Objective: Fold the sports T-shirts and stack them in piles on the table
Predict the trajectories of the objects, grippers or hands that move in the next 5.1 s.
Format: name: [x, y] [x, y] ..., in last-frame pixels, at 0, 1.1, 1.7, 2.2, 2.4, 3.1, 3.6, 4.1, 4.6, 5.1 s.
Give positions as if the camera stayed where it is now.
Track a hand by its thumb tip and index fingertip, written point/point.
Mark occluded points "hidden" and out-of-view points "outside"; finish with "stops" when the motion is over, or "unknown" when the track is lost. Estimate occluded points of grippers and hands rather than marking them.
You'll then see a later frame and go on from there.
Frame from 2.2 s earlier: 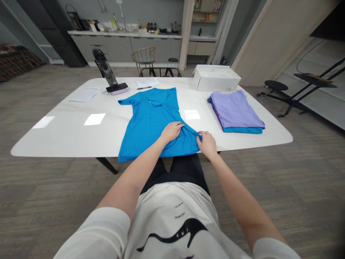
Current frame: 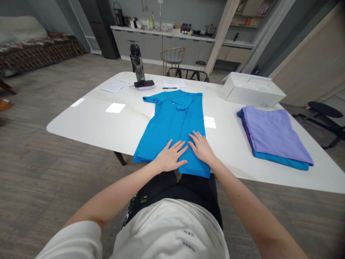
bright blue sports T-shirt with white print: [175, 129] [175, 129] [171, 127] [170, 123] [172, 121] [185, 125] [184, 126] [187, 128] [186, 131] [183, 133]
left hand: [187, 162]/[189, 147] [166, 111]/[167, 109] [150, 97]/[147, 97] [153, 91]/[153, 91] [166, 90]/[165, 89] [190, 101]/[193, 100] [189, 103]/[189, 105] [192, 112]/[193, 108] [189, 122]/[188, 115] [168, 120]/[170, 121]
right hand: [189, 142]/[189, 135] [173, 100]/[174, 100] [163, 95]/[162, 93] [167, 91]/[166, 91] [175, 93]/[174, 92] [192, 95]/[192, 96] [191, 101]/[191, 102] [197, 102]/[196, 100] [191, 114]/[189, 110] [180, 116]/[179, 116]

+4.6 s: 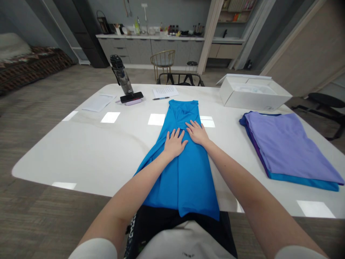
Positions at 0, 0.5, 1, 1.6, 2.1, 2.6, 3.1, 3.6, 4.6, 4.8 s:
bright blue sports T-shirt with white print: [184, 151] [180, 154] [181, 156] [183, 158] [183, 157] [184, 157] [184, 161] [185, 156] [186, 156] [186, 154]
left hand: [187, 141]/[184, 131] [161, 143]/[163, 142] [170, 146]/[167, 144] [165, 159]/[165, 156] [165, 175]/[164, 170] [175, 187]/[175, 180] [177, 187]/[177, 186] [170, 192]/[181, 197] [157, 189]/[170, 195] [164, 189]/[169, 193]
right hand: [187, 129]/[185, 123] [176, 135]/[174, 134] [174, 137]/[171, 136] [172, 150]/[170, 149] [172, 163]/[169, 159] [179, 172]/[177, 170] [178, 178]/[175, 178] [188, 179]/[182, 180] [213, 189]/[209, 189] [211, 190]/[209, 187]

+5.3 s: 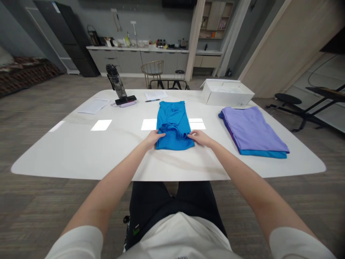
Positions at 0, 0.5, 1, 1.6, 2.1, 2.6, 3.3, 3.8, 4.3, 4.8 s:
bright blue sports T-shirt with white print: [174, 126] [173, 124] [173, 119] [173, 118] [172, 109] [173, 115] stops
left hand: [169, 133]/[166, 132] [165, 130]/[162, 131] [165, 127]/[160, 125] [165, 115]/[164, 113] [166, 98]/[166, 99] [163, 106]/[165, 105] [165, 107]/[164, 98] [172, 107]/[170, 105] [173, 110]/[172, 107] [172, 113]/[172, 109]
right hand: [186, 135]/[190, 136] [183, 130]/[186, 133] [182, 124]/[187, 125] [182, 117]/[186, 115] [181, 100]/[184, 102] [182, 106]/[181, 106] [181, 104]/[182, 101] [175, 106]/[177, 104] [175, 108]/[175, 105] [175, 111]/[177, 107]

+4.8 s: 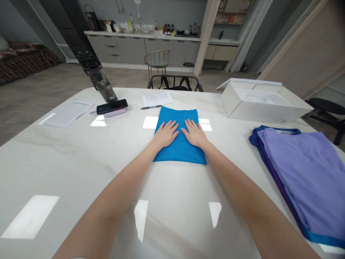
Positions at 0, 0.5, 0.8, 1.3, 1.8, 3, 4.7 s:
bright blue sports T-shirt with white print: [180, 135] [180, 135] [180, 135] [180, 135] [181, 145] [183, 181] outside
left hand: [178, 132]/[178, 124] [180, 140]/[176, 132] [178, 148]/[175, 136] [170, 159]/[168, 145] [155, 168]/[161, 166] [167, 149]/[159, 141] unknown
right hand: [182, 128]/[185, 121] [180, 142]/[179, 133] [184, 149]/[188, 137] [195, 164]/[192, 153] [206, 174]/[199, 174] [195, 148]/[199, 145] outside

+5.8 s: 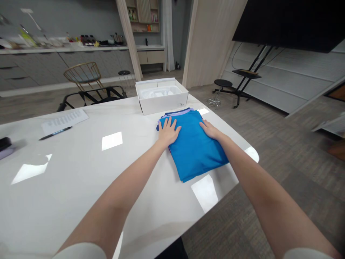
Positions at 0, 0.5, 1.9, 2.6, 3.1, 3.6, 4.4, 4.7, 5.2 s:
bright blue sports T-shirt with white print: [195, 144] [194, 145] outside outside outside [98, 171] [112, 169] [109, 172] [103, 191]
stack of folded lavender, purple and blue T-shirts: [190, 142] [190, 142] outside outside stops
left hand: [182, 127]/[179, 120] [194, 146]/[193, 136] outside outside [62, 162]/[75, 161] [114, 164]/[122, 167] [115, 145]/[119, 137] [110, 153]/[114, 146] [118, 181]/[115, 167]
right hand: [198, 123]/[199, 119] [205, 133]/[206, 127] outside outside [66, 157]/[74, 158] [125, 157]/[127, 155] [103, 180]/[104, 179] [101, 191]/[110, 186] [101, 223]/[107, 218]

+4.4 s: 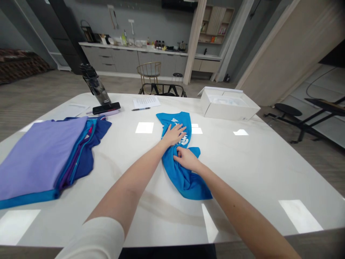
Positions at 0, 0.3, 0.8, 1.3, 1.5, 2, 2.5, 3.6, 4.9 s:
bright blue sports T-shirt with white print: [181, 151] [180, 153] [180, 166] [180, 172] [177, 168] [176, 164] [174, 161] stops
left hand: [185, 134]/[187, 128] [182, 139]/[182, 134] [190, 164]/[185, 151] [184, 160]/[184, 162] [169, 151]/[168, 153] [181, 144]/[176, 141] [181, 134]/[181, 136] [164, 115]/[170, 120] [169, 123]/[170, 123]
right hand: [174, 157]/[177, 157] [175, 165]/[180, 164] [178, 189]/[181, 188] [187, 162]/[188, 166] [191, 150]/[190, 151] [182, 145]/[186, 144] [181, 142]/[187, 142] [169, 128]/[169, 128] [172, 127]/[173, 126]

